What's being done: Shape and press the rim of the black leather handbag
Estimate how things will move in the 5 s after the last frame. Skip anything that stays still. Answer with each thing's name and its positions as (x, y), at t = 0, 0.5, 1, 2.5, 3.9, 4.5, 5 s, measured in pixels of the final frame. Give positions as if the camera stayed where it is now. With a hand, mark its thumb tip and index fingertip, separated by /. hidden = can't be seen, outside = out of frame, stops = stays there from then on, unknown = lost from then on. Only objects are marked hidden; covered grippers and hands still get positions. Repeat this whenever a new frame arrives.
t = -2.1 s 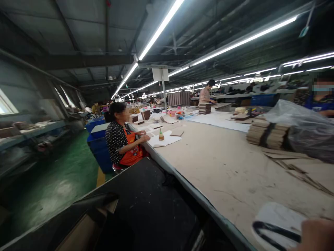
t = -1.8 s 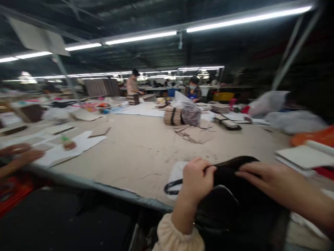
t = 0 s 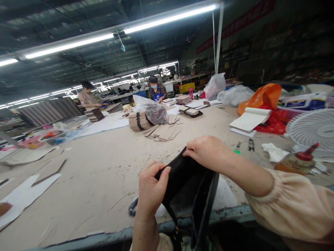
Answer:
black leather handbag: (190, 195) (189, 194) (189, 192) (197, 194) (200, 192) (201, 191) (205, 191)
left hand: (168, 168)/(170, 172) (167, 166)/(168, 169) (168, 167)/(170, 168) (174, 161)/(172, 169) (184, 155)/(180, 165) (183, 155)/(179, 164) (187, 147)/(182, 151)
right hand: (186, 151)/(192, 154) (186, 152)/(182, 147) (186, 151)/(181, 146) (191, 151)/(190, 149) (199, 147)/(194, 145) (196, 147)/(193, 143) (210, 142)/(211, 121)

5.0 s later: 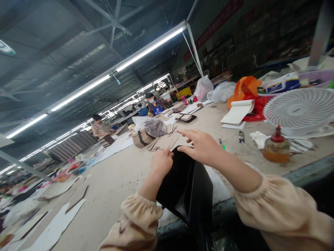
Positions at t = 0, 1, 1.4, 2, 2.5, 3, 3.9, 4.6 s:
black leather handbag: (187, 187) (183, 182) (183, 180) (182, 181) (181, 179) (196, 187) (191, 189) (194, 189)
left hand: (172, 154)/(170, 158) (174, 151)/(172, 154) (173, 149)/(172, 154) (174, 148)/(174, 148) (176, 153)/(175, 153) (169, 163)/(163, 174) (166, 175)/(162, 190) (186, 165)/(184, 159)
right hand: (180, 147)/(177, 131) (186, 203)/(184, 164) (186, 204)/(181, 167) (187, 204)/(182, 167) (181, 232)/(176, 179) (219, 171)/(222, 140) (199, 163)/(197, 161) (199, 157)/(196, 158)

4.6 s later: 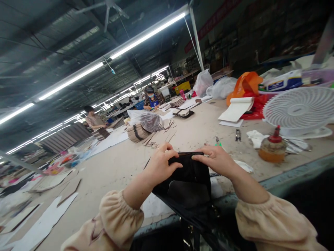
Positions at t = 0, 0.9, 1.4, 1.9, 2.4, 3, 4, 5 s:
black leather handbag: (187, 190) (183, 189) (181, 190) (181, 189) (181, 189) (181, 190) (179, 188) (174, 190)
left hand: (181, 164)/(178, 158) (175, 160)/(172, 164) (175, 162)/(172, 167) (174, 160)/(170, 164) (174, 157)/(170, 163) (173, 158)/(170, 163) (164, 158)/(161, 161) (163, 162)/(157, 165)
right hand: (194, 156)/(192, 157) (192, 157)/(191, 151) (191, 158)/(186, 158) (188, 157)/(186, 151) (187, 155)/(185, 155) (186, 159)/(179, 151) (179, 158)/(185, 161) (172, 158)/(177, 163)

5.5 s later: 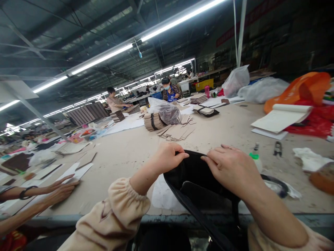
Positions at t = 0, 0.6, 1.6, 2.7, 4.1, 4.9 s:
black leather handbag: (201, 192) (205, 193) (205, 198) (203, 198) (209, 198) (209, 200)
left hand: (188, 156)/(184, 158) (193, 151)/(185, 157) (188, 152)/(184, 157) stops
right hand: (206, 158)/(212, 164) (210, 159)/(214, 165) (198, 156)/(203, 161) (194, 156)/(196, 159) (199, 157)/(202, 161) (197, 157)/(198, 162)

